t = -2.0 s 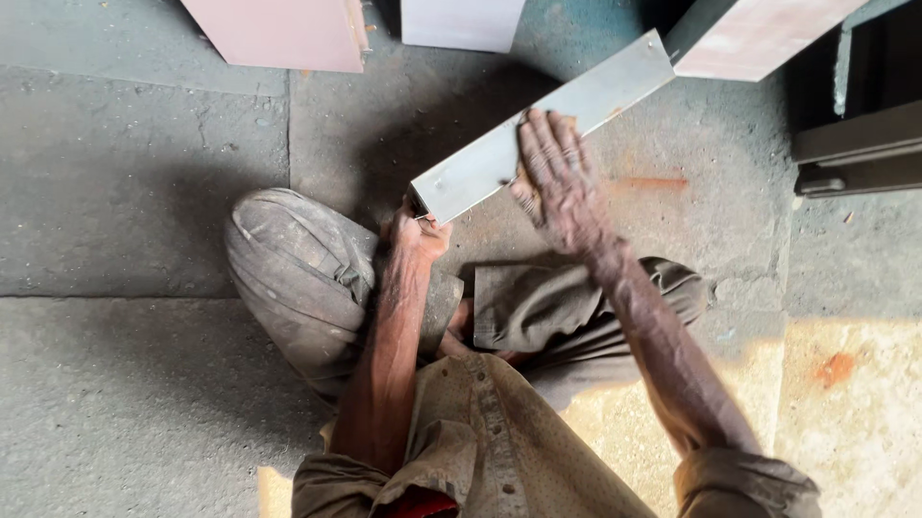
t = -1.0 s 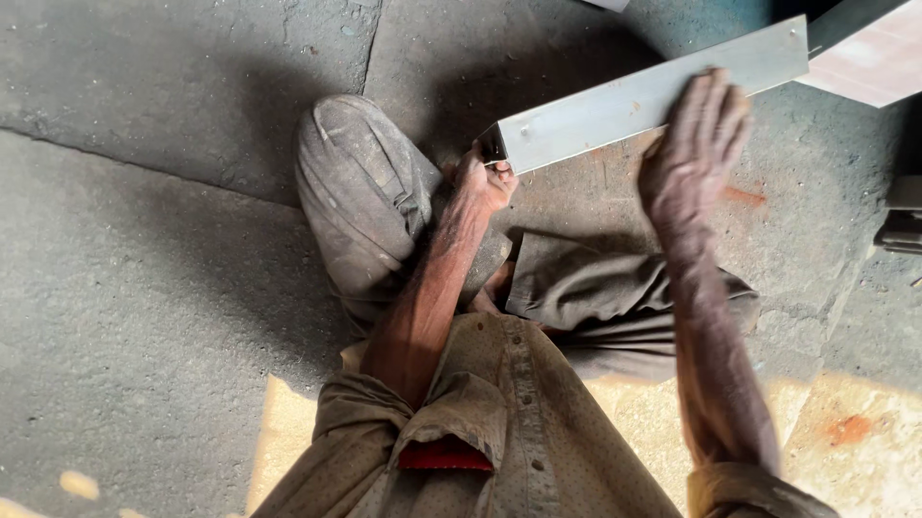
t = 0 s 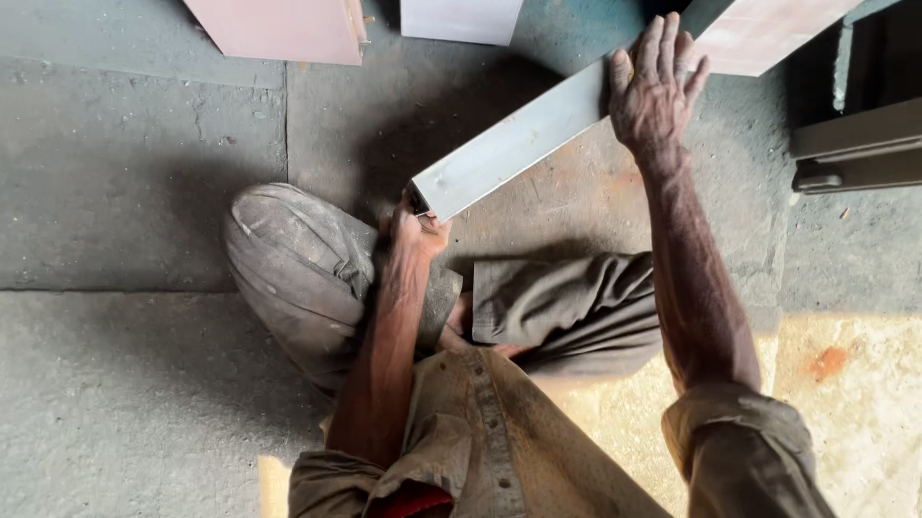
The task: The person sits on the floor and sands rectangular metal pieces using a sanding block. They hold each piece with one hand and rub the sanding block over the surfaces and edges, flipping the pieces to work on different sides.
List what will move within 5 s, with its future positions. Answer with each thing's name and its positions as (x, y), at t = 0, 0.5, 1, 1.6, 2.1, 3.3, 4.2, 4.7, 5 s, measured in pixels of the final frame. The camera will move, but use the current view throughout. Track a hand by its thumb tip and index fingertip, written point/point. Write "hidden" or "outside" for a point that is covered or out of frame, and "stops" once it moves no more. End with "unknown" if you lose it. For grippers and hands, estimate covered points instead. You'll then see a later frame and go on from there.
rectangular metal door panel: (540, 129) (564, 115) (544, 120) (552, 113) (545, 116) (465, 164) (454, 174) (449, 176) (461, 179)
folded piece of sandpaper: (491, 158) (445, 163) (440, 189) (435, 219) hidden hidden hidden hidden (427, 262)
left hand: (408, 182)/(423, 190) (418, 174)/(439, 174) (408, 177)/(429, 185) (413, 172)/(426, 181) (406, 166)/(433, 169) (332, 167)/(341, 158) (317, 180)/(329, 169) (314, 179)/(319, 170) (321, 176)/(336, 170)
right hand: (609, 70)/(646, 36) (435, 233)/(427, 171) (534, 160)/(565, 105) (470, 222)/(451, 168) (566, 164)/(574, 113) (574, 171)/(600, 159) (500, 221)/(534, 196) (493, 205)/(525, 191) (412, 278)/(458, 234)

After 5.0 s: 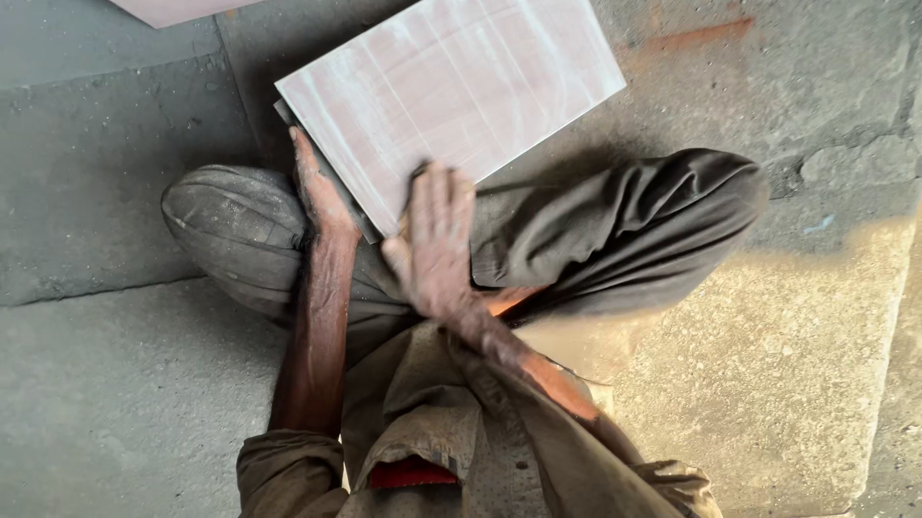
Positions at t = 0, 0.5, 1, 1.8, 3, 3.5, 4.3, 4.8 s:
rectangular metal door panel: (454, 98) (473, 92) (500, 100) (498, 106) (441, 103) (474, 102) (460, 95) (455, 95)
folded piece of sandpaper: (418, 209) (429, 195) (421, 224) (502, 155) (486, 154) (407, 227) (510, 143) (580, 87)
left hand: (289, 135)/(317, 122) (306, 123)/(334, 102) (327, 113)/(364, 97) (334, 108)/(354, 90) (288, 136)/(310, 116) (307, 123)/(334, 99) (308, 122)/(330, 98) (303, 133)/(318, 116)
right hand: (405, 228)/(446, 169) (414, 216)/(451, 147) (441, 229)/(441, 193) (497, 169)/(521, 121) (501, 145)/(546, 99) (394, 270)/(412, 213) (613, 42)/(672, 18) (564, 85)/(612, 42)

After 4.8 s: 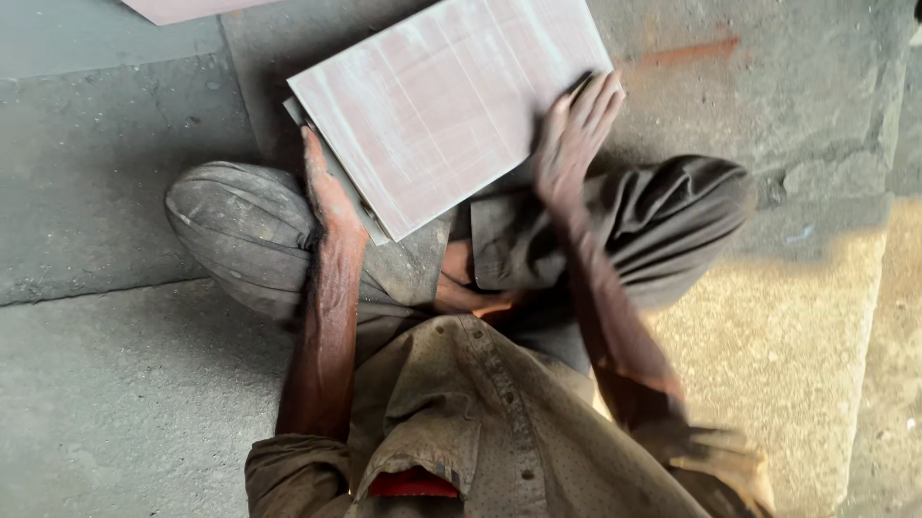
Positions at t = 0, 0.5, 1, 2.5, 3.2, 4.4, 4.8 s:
rectangular metal door panel: (454, 104) (492, 71) (520, 51) (527, 56) (518, 63) (645, 91) (689, 130)
folded piece of sandpaper: (576, 98) (460, 186) hidden hidden hidden (701, 261) (710, 285)
left hand: (303, 136)/(317, 120) (337, 116)/(354, 109) (374, 93)/(411, 73) (383, 108)/(412, 77) (389, 111)/(409, 90) (617, 44)/(620, 65) (682, 91)/(665, 78)
right hand: (561, 95)/(606, 56) (476, 217)/(467, 153) (355, 118)/(343, 37) (322, 99)/(309, 7) (418, 240)/(406, 161) (665, 250)/(729, 221) (667, 262)/(761, 218)

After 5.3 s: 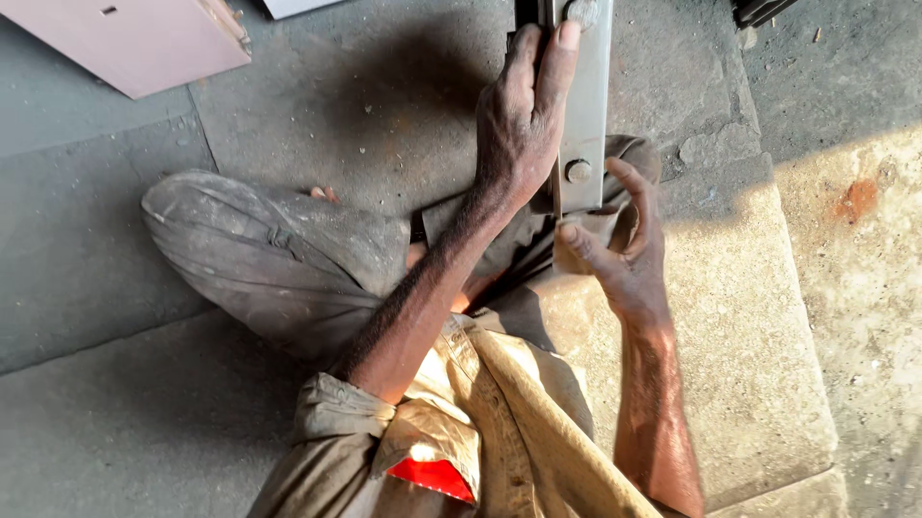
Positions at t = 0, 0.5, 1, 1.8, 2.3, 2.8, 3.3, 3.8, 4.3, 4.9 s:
rectangular metal door panel: (579, 94) (597, 116) (599, 103) (603, 102) (598, 86) (591, 82) (586, 114) (591, 118) (583, 122) (579, 127)
folded piece of sandpaper: (594, 239) (667, 106) (635, 137) (742, 130) (646, 92) (655, 78) (677, 0) (685, 24) (672, 28) (633, 9)
left hand: (565, 43)/(555, 56) (588, 78)/(589, 96) (603, 78)/(587, 64) (595, 55)/(604, 38) (606, 51)/(605, 50) (584, 38)/(595, 39) (590, 73)/(595, 91) (589, 81)/(595, 98) (578, 95)/(582, 98) (565, 91)/(576, 116)
right hand: (574, 240)/(623, 163) (599, 139)/(697, 34) (574, 168)/(616, 53) (646, 192)/(763, 60) (589, 160)/(663, 21) (604, 122)/(674, 20) (634, 14)/outside (643, 69)/outside (627, 71)/outside (605, 35)/outside

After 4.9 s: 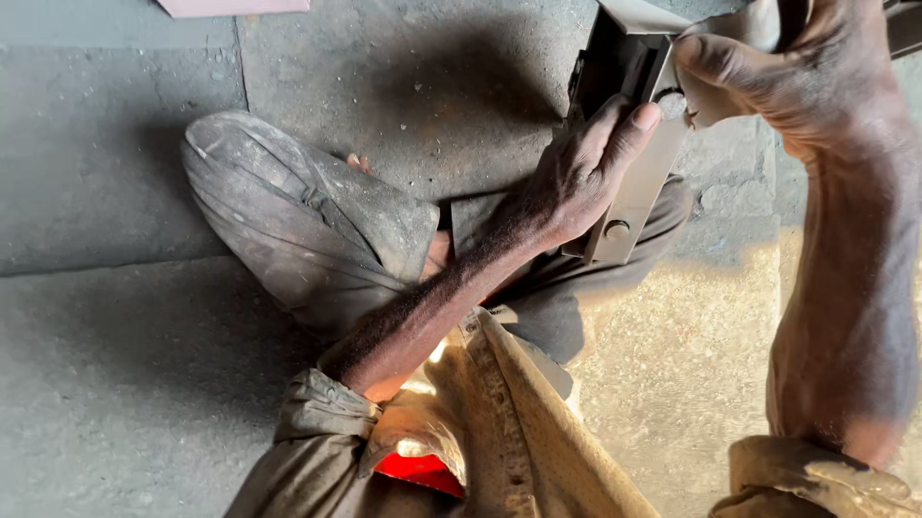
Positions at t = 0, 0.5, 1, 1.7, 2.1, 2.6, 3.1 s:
rectangular metal door panel: (641, 155) (619, 140) (598, 151) (622, 159) (610, 157) (607, 157) (557, 161)
folded piece of sandpaper: (728, 58) (622, 242) (694, 296) (623, 271) (635, 296) (627, 263) (656, 331)
left hand: (643, 119)/(636, 144) (603, 93)/(622, 82) (563, 114)/(590, 112) (592, 158)/(608, 140) (577, 161)/(599, 143) (572, 151)/(584, 131) (504, 175)/(527, 151)
right hand: (697, 75)/outside (589, 265)/(620, 183) (680, 324)/(708, 294) (635, 261)/(628, 233) (638, 262)/(628, 234) (628, 238)/(619, 204) (657, 346)/(653, 325)

